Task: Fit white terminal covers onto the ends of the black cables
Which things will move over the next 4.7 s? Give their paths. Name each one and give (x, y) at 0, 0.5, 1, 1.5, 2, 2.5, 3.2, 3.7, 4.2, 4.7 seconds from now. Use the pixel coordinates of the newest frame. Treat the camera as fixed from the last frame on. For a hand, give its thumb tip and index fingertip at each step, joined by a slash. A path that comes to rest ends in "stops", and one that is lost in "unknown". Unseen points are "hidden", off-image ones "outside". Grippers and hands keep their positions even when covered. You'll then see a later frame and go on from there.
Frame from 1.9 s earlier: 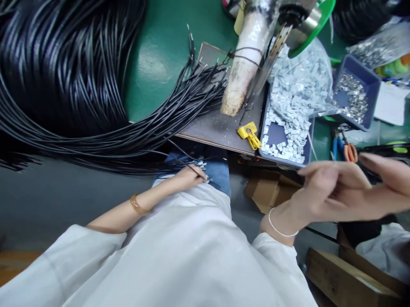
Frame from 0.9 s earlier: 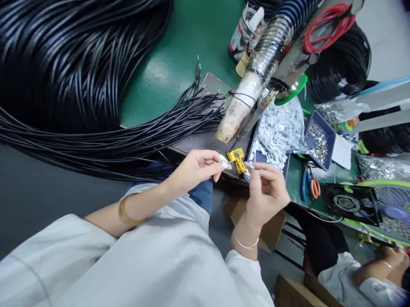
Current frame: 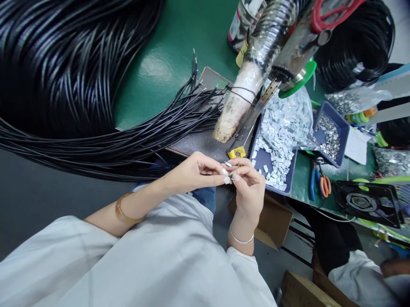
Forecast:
black cable: (210, 172) (212, 169) (207, 159) (209, 155) (210, 151) (210, 154) (209, 154) (209, 156) hidden hidden
white terminal cover: (229, 168) (234, 163) (232, 159) (232, 156) (234, 152) (233, 155) (230, 155) (228, 157) hidden hidden
left hand: (230, 181)/(228, 183) (230, 172)/(231, 175) (225, 163)/(225, 167) (225, 159)/(228, 160) (225, 154)/(228, 156) (226, 158)/(230, 160) (224, 158)/(228, 160) (223, 160)/(225, 163) unknown
right hand: (230, 174)/(229, 176) (237, 169)/(234, 171) (235, 170)/(237, 169) (230, 166)/(232, 167) (230, 163)/(231, 164) (230, 163)/(232, 162) (233, 163)/(234, 163) (230, 164)/(232, 165) (302, 186)/(315, 183) (268, 168)/(268, 173)

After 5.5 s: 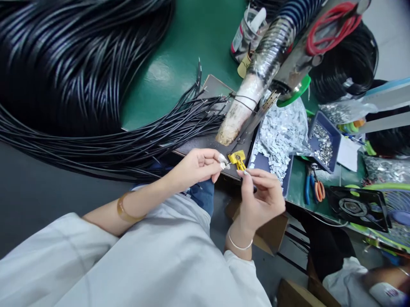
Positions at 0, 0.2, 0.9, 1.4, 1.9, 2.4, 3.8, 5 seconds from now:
white terminal cover: (242, 172) (230, 161) (229, 163) (229, 163) (229, 163) (234, 163) (235, 154) (234, 156)
left hand: (229, 169)/(225, 170) (229, 172)/(225, 171) (230, 171)/(226, 176) (225, 170)/(224, 178) (225, 170)/(225, 174) (229, 175)/(221, 175) (228, 157)/(224, 162) (227, 158)/(226, 162)
right hand: (245, 175)/(249, 181) (232, 169)/(231, 167) (231, 169)/(230, 168) (231, 171)/(230, 169) (232, 170)/(231, 168) (245, 176)/(243, 172) (231, 164)/(233, 166) (230, 162)/(233, 162)

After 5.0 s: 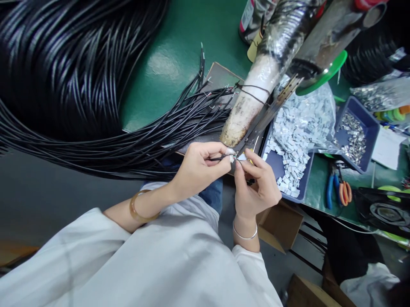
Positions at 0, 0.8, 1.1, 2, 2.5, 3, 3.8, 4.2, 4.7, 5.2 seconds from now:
black cable: (216, 159) (216, 159) (217, 161) (218, 170) (211, 180) (211, 180) hidden hidden hidden hidden
black cable: hidden hidden hidden hidden hidden (144, 95) (213, 168) (214, 173) (211, 175) (212, 163)
white terminal cover: (242, 157) (240, 161) (241, 162) (240, 173) (227, 195) stops
white terminal cover: hidden hidden hidden hidden hidden (288, 167) (239, 164) (236, 167) (233, 169) (238, 168)
left hand: (233, 160)/(232, 165) (233, 163)/(233, 168) (232, 166)/(233, 169) (229, 174)/(231, 180) (204, 137)/(208, 126) (159, 114)/(157, 109) (240, 176)/(235, 175) (243, 182)/(228, 186) (240, 189)/(229, 188) (233, 172)/(231, 171)
right hand: (237, 165)/(240, 165) (255, 171)/(258, 174) (266, 175)/(275, 173) (278, 189)/(280, 185) (287, 170)/(288, 175) (286, 161)/(284, 164) (244, 173)/(243, 171) (238, 176)/(238, 174) (236, 179)/(233, 177) (240, 181)/(242, 180)

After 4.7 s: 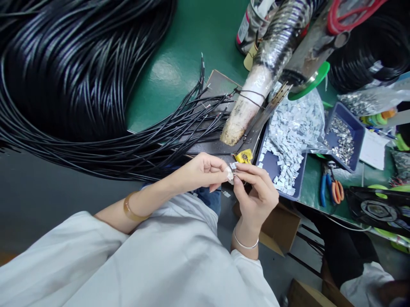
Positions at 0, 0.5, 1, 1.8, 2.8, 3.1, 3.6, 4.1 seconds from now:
black cable: (213, 171) (213, 161) (215, 158) (218, 155) (218, 154) (218, 156) (210, 187) (205, 184)
white terminal cover: (233, 166) (238, 164) (236, 159) (239, 157) (239, 156) (239, 161) (230, 197) (225, 187)
left hand: (239, 184)/(229, 184) (233, 168)/(231, 168) (233, 162)/(234, 165) (234, 158)/(235, 160) (232, 160)/(236, 163) (231, 162)/(236, 164) (219, 184)/(226, 184) (190, 122)/(192, 121)
right hand: (235, 176)/(233, 174) (240, 177)/(242, 175) (234, 171)/(237, 172) (235, 167)/(239, 169) (240, 164)/(243, 165) (283, 179)/(296, 178) (311, 195)/(325, 196) (280, 167)/(282, 171)

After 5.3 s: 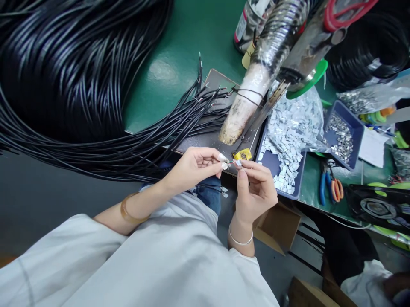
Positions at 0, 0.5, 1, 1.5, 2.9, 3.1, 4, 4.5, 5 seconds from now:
black cable: (210, 160) (212, 163) (213, 157) (214, 154) (214, 156) (216, 156) (217, 157) (218, 157) (213, 178)
white terminal cover: (238, 163) (236, 168) (234, 158) (241, 154) (236, 159) (237, 158) (239, 160) (239, 157) (231, 182)
left hand: (230, 169)/(226, 168) (231, 172)/(228, 173) (231, 162)/(230, 165) (231, 157)/(232, 161) (230, 162)/(229, 167) (230, 161)/(232, 167) (229, 163)/(232, 169) (229, 159)/(235, 163) (221, 180)/(225, 187)
right hand: (241, 171)/(242, 171) (241, 177)/(243, 177) (235, 170)/(236, 174) (234, 167)/(235, 169) (236, 166)/(238, 168) (235, 166)/(237, 167) (236, 166)/(239, 167) (235, 163)/(237, 163) unknown

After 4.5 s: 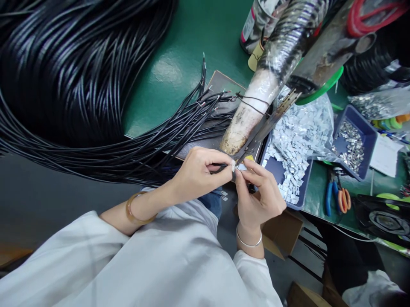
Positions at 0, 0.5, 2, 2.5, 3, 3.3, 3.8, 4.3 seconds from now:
black cable: (219, 166) (213, 187) hidden hidden hidden hidden hidden hidden
white terminal cover: (241, 167) (232, 192) hidden hidden hidden hidden hidden hidden
white terminal cover: hidden hidden hidden (293, 180) (236, 174) (235, 173) (237, 173) (258, 173)
left hand: (230, 169)/(237, 173) (222, 190)/(225, 197) (223, 188)/(225, 183) (230, 183)/(227, 184) (240, 189)/(228, 194) (238, 188)/(227, 195) (231, 187)/(232, 185) (230, 179)/(231, 181)

